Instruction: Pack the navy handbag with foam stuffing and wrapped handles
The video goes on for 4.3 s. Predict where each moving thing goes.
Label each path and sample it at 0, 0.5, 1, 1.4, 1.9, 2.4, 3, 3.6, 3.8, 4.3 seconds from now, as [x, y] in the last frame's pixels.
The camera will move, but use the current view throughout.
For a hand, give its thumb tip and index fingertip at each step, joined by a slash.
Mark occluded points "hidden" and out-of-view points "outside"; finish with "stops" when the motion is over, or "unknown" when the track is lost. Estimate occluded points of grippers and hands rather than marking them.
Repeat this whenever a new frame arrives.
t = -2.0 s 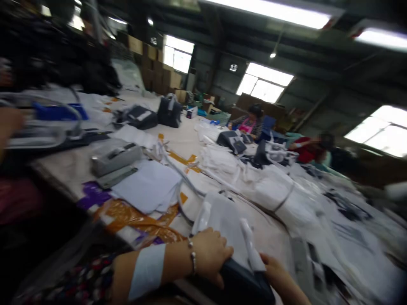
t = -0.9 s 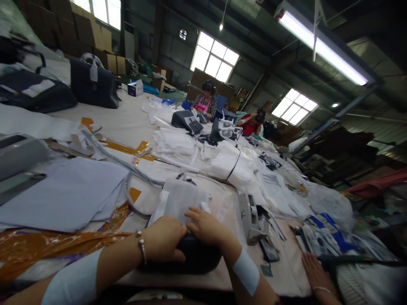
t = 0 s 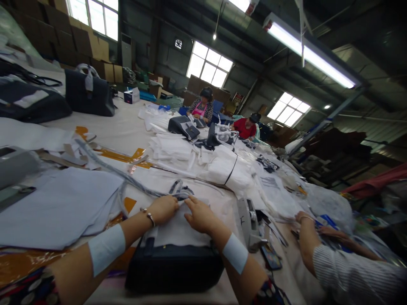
plastic-wrapped shoulder strap: [121, 175] [123, 176] [122, 175] [118, 172] [130, 180] stops
left hand: [176, 211]/[176, 214] [177, 219]/[174, 219] [175, 195]/[172, 189] [167, 196]/[166, 195] [188, 194]/[188, 197] [187, 200]/[185, 203] stops
right hand: [186, 219]/[184, 202] [184, 219]/[184, 199] [185, 223]/[182, 210] [185, 224]/[182, 211] [188, 220]/[185, 209] [192, 204]/[194, 194] [193, 209]/[192, 199] unknown

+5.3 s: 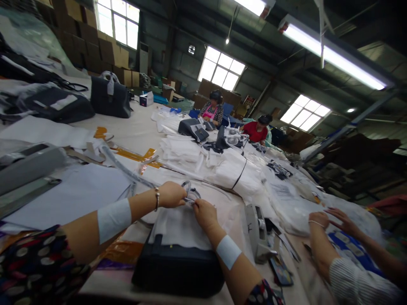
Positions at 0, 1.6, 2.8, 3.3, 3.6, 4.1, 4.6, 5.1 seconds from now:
navy handbag with white foam cover: [180, 247] [172, 247] [180, 250] [183, 248] [189, 245] stops
plastic-wrapped shoulder strap: [134, 175] [136, 184] [151, 203] [113, 253] [130, 273] outside outside outside
right hand: [195, 205]/[194, 208] [191, 210]/[188, 215] [199, 203]/[197, 201] [207, 202]/[202, 197] [210, 210]/[212, 195] outside/[181, 302] [174, 303]/outside [218, 287]/outside

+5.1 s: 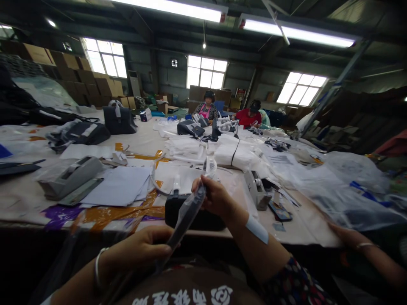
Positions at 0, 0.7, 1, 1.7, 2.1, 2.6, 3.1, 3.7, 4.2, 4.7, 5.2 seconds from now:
plastic-wrapped shoulder strap: [188, 213] [195, 190] [194, 192] [196, 197] [197, 198] [194, 197] [188, 197] [177, 199] [184, 204] [193, 208] [196, 211]
left hand: [174, 247]/[181, 247] [200, 179]/[201, 181] [201, 185]/[202, 188] [202, 201]/[205, 202] [205, 204]/[208, 205] [196, 196]/[197, 206] [187, 206]/[187, 218] [178, 209]/[175, 211] [181, 223]/[183, 226] [180, 230]/[185, 235] [194, 230]/[194, 240]
right hand: [202, 176]/[194, 192] [199, 217]/[197, 213] [203, 215]/[195, 213] [205, 209]/[208, 199] [203, 210]/[207, 210] [204, 212]/[199, 210] [194, 214]/[189, 216] [183, 215]/[179, 215] [189, 215]/[185, 218] [191, 233]/[183, 227] [192, 240]/[184, 225]

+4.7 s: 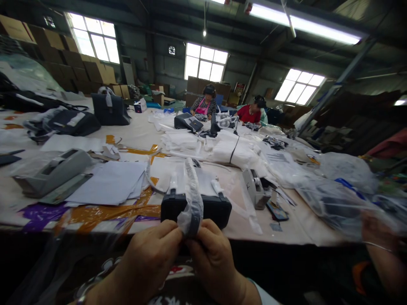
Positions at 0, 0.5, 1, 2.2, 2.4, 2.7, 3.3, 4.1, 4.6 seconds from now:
plastic-wrapped shoulder strap: [193, 213] [197, 216] [204, 219] [199, 211] [202, 210] [203, 207] [203, 207] [212, 205] [203, 202]
left hand: [179, 240]/[185, 244] [195, 240]/[195, 250] [191, 250]/[204, 251] [192, 231]/[201, 234] [189, 228]/[200, 230] [190, 230]/[203, 227] [200, 196]/[201, 214] [210, 200]/[213, 214] [204, 194]/[209, 206]
right hand: [191, 243]/[183, 236] [191, 250]/[183, 234] [210, 237]/[202, 235] [200, 221]/[195, 223] [201, 225]/[196, 224] [205, 226]/[199, 223] [201, 228]/[193, 219] [211, 226]/[208, 228] [203, 226]/[200, 224]

